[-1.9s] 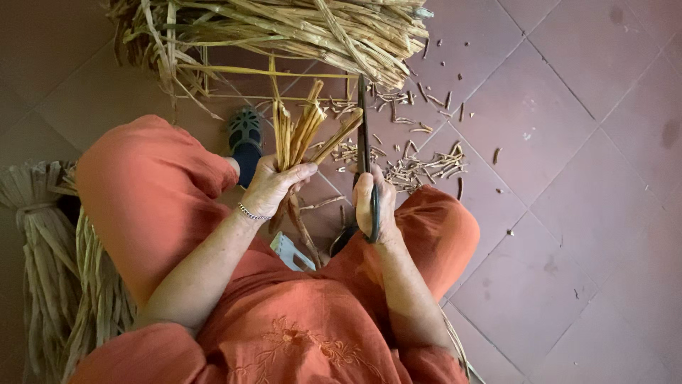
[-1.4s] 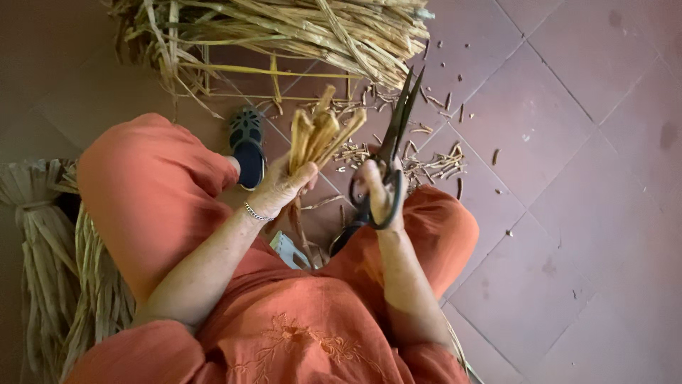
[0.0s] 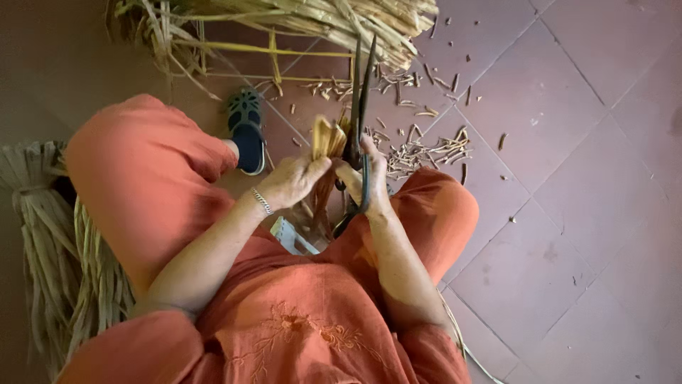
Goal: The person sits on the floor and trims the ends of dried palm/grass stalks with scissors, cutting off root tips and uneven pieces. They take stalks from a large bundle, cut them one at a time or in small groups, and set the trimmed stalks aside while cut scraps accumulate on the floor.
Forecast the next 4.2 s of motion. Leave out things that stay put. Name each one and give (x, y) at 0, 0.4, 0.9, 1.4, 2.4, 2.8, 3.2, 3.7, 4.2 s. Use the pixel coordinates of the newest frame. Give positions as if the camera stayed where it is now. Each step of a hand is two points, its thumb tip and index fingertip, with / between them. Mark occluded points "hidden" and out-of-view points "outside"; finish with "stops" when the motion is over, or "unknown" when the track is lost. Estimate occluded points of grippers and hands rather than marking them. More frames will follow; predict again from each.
large black scissors: (357, 133) (366, 132) (446, 138) (468, 164) (360, 167) (381, 158) (427, 146) (338, 147) (341, 155)
small bunch of thin dried stalks: (325, 160) (335, 164) (345, 152) (346, 155) (236, 89) (215, 102) (176, 76) (251, 96) (256, 102)
left hand: (325, 163)/(324, 162) (346, 190)/(334, 146) (313, 135)/(327, 137) (286, 126)/(323, 132) outside outside (175, 17)/(186, 16) (271, 79)/(280, 73) (286, 91)/(294, 94)
right hand: (334, 161)/(342, 132) (337, 149)/(351, 136) (413, 158)/(422, 135) (447, 173)/(454, 149) (344, 199)/(345, 177) (379, 176)/(372, 166) (418, 157)/(409, 150) (348, 159)/(325, 146) (346, 166)/(328, 161)

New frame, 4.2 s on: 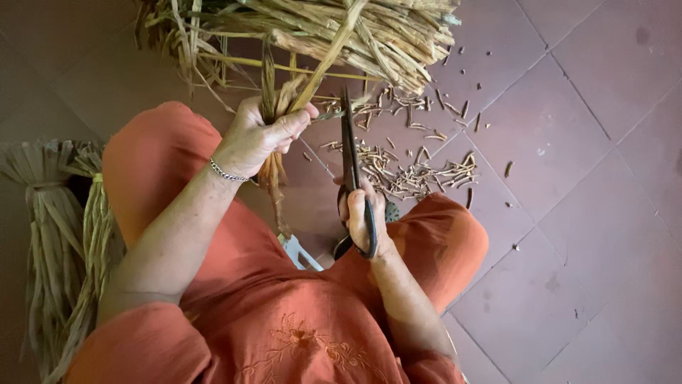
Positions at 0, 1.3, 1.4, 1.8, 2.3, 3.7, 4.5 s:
large black scissors: (353, 176) (435, 163) (420, 165) (413, 167) (427, 176) (355, 188) (373, 174)
small bunch of thin dried stalks: (277, 123) (283, 129) (280, 128) (285, 150) (284, 159) (266, 152) (271, 185)
left hand: (306, 114)/(313, 117) (307, 135)/(309, 139) (301, 128)/(312, 137) (301, 157)/(303, 171) (298, 137)/(313, 170) (261, 120)/(280, 155) (272, 184)/(273, 198)
right hand: (358, 188)/(339, 180) (463, 170)/(408, 153) (450, 174)/(395, 156) (447, 182)/(390, 160) (456, 185)/(404, 176) (386, 196)/(337, 195) (394, 182)/(353, 177)

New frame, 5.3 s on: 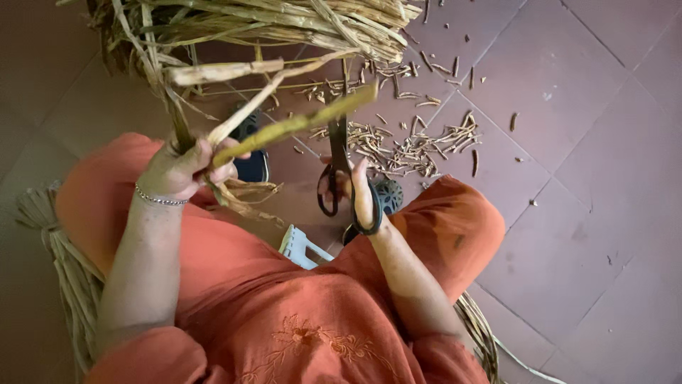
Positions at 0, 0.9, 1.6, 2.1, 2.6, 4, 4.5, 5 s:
large black scissors: (340, 155) (378, 124) (388, 133) (405, 135) (352, 137) (565, 312) outside outside
small bunch of thin dried stalks: (213, 149) (242, 139) (227, 146) (219, 147) (308, 140) (517, 277) (478, 328) (461, 321)
left hand: (197, 145)/(227, 149) (251, 132)/(266, 138) (229, 139)/(237, 147) (219, 136)/(229, 149) (283, 149)/(326, 125) (287, 132)/(292, 126) (290, 134)/(294, 128) (263, 123)/(266, 119)
right hand: (369, 160)/(323, 160) (401, 126)/(358, 139) (419, 151)/(369, 132) (432, 139)/(384, 139) (316, 160)/(337, 140) (559, 297)/(541, 295) outside outside

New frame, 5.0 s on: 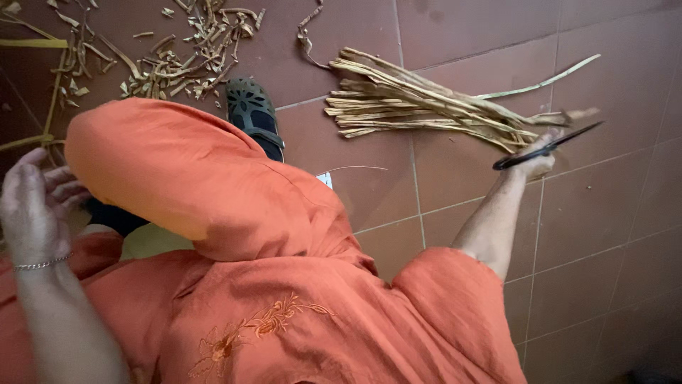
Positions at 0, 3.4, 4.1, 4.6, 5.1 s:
large black scissors: (548, 147) outside (56, 45) (84, 157) (10, 90)
left hand: (30, 170)/(43, 157) outside (86, 128)/outside outside outside
right hand: (523, 120)/(529, 124) outside/(27, 64) (17, 87)/outside (77, 204)/(51, 172) (35, 131)/(41, 113)

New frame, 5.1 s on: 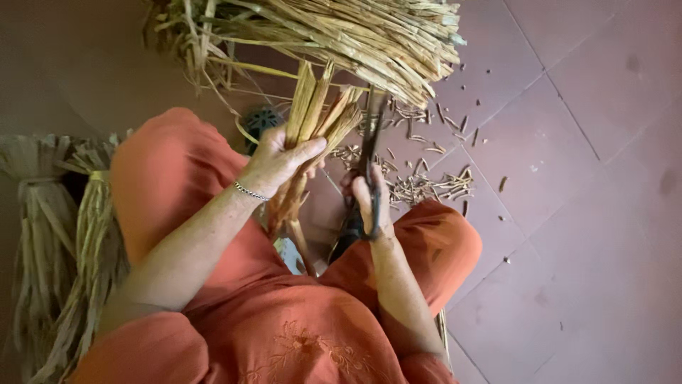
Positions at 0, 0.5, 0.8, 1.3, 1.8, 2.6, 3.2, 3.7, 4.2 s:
large black scissors: (369, 162) (363, 171) (380, 175) (357, 175) (359, 174) (358, 172) (360, 166) (367, 162) (368, 163)
small bunch of broad dried stalks: (302, 149) (298, 157) (296, 158) (299, 162) (302, 166) (304, 163) (304, 163) (309, 163) (310, 158)
left hand: (321, 144)/(323, 140) (323, 149)/(319, 146) (322, 147)/(320, 145) (328, 150)/(322, 148) (329, 153)/(324, 156) (316, 134)/(322, 130) (322, 141)/(320, 129) (336, 153)/(327, 145) (335, 146)/(331, 136)
right hand: (355, 179)/(352, 167) (372, 192)/(351, 166) (382, 198)/(365, 171) (367, 190)/(348, 168) (365, 187)/(349, 180) (369, 186)/(346, 164) (369, 186)/(349, 159) (368, 179)/(366, 157) (378, 181)/(359, 162)

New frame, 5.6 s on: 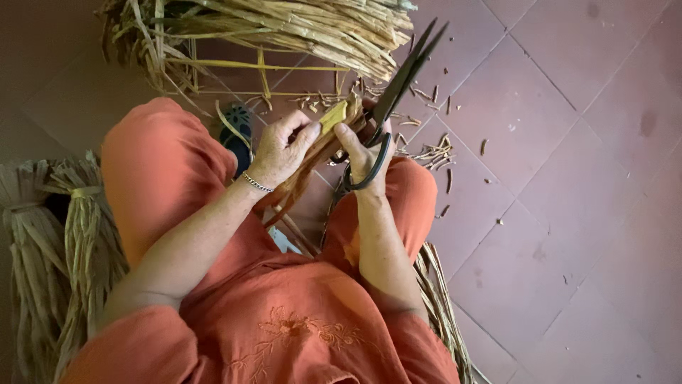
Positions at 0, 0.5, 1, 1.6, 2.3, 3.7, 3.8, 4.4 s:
large black scissors: (380, 113) (372, 114) (462, 115) (419, 151) (363, 175) (362, 140) (362, 140) (346, 147)
small bunch of broad dried stalks: (314, 149) (324, 159) (341, 108) (241, 53) (192, 58) (242, 68) (247, 69) (260, 80)
left hand: (316, 125)/(312, 128) (326, 136)/(326, 131) (352, 173)/(352, 159) outside outside (270, 55)/(266, 62) (274, 59)/(271, 65) (286, 75)/(282, 79)
right hand: (342, 126)/(364, 102) (334, 128)/(356, 107) (430, 104)/(449, 92) (399, 148)/(405, 144) (344, 162)/(344, 166) (348, 157)/(375, 125) (351, 157)/(370, 125) (351, 155)/(339, 139)

